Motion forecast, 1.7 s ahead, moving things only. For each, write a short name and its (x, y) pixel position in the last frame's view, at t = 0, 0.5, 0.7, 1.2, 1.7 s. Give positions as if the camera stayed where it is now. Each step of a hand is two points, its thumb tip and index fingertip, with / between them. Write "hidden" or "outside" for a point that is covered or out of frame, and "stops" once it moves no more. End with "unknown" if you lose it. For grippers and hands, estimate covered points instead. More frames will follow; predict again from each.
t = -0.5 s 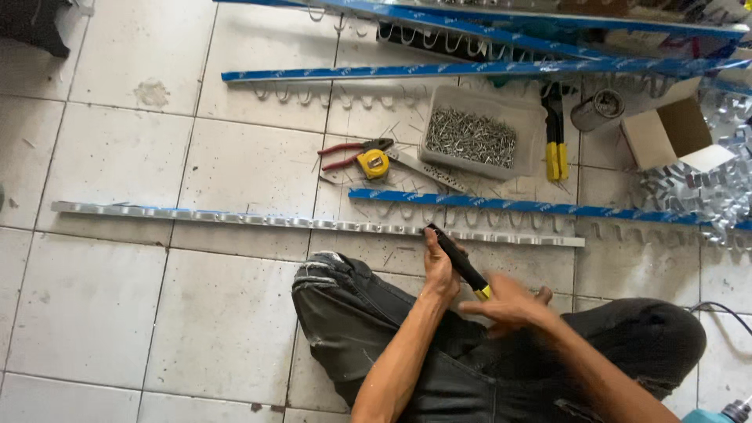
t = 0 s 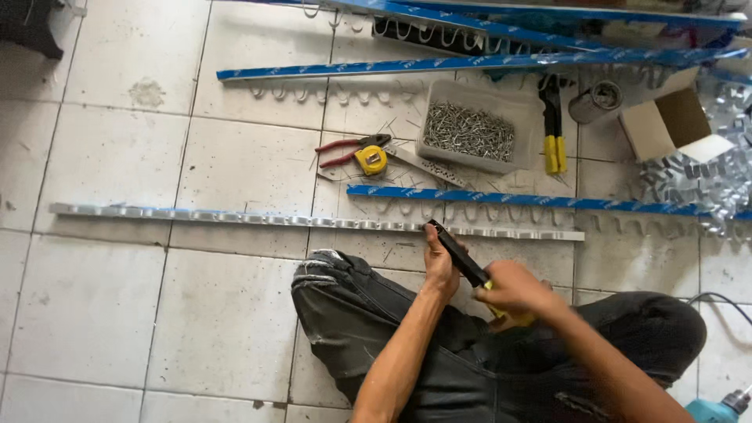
black hand riveter with yellow grips: (469, 268) (455, 257) (461, 247) (455, 255) (457, 274)
left hand: (424, 221)/(450, 238) (406, 224)/(456, 228) (407, 222)/(452, 224) (450, 234)/(446, 238) (459, 258)/(446, 261)
right hand: (465, 297)/(476, 293) (458, 286)/(467, 285) (461, 281)/(470, 286) (493, 230)/(487, 261) (478, 144)/(487, 141)

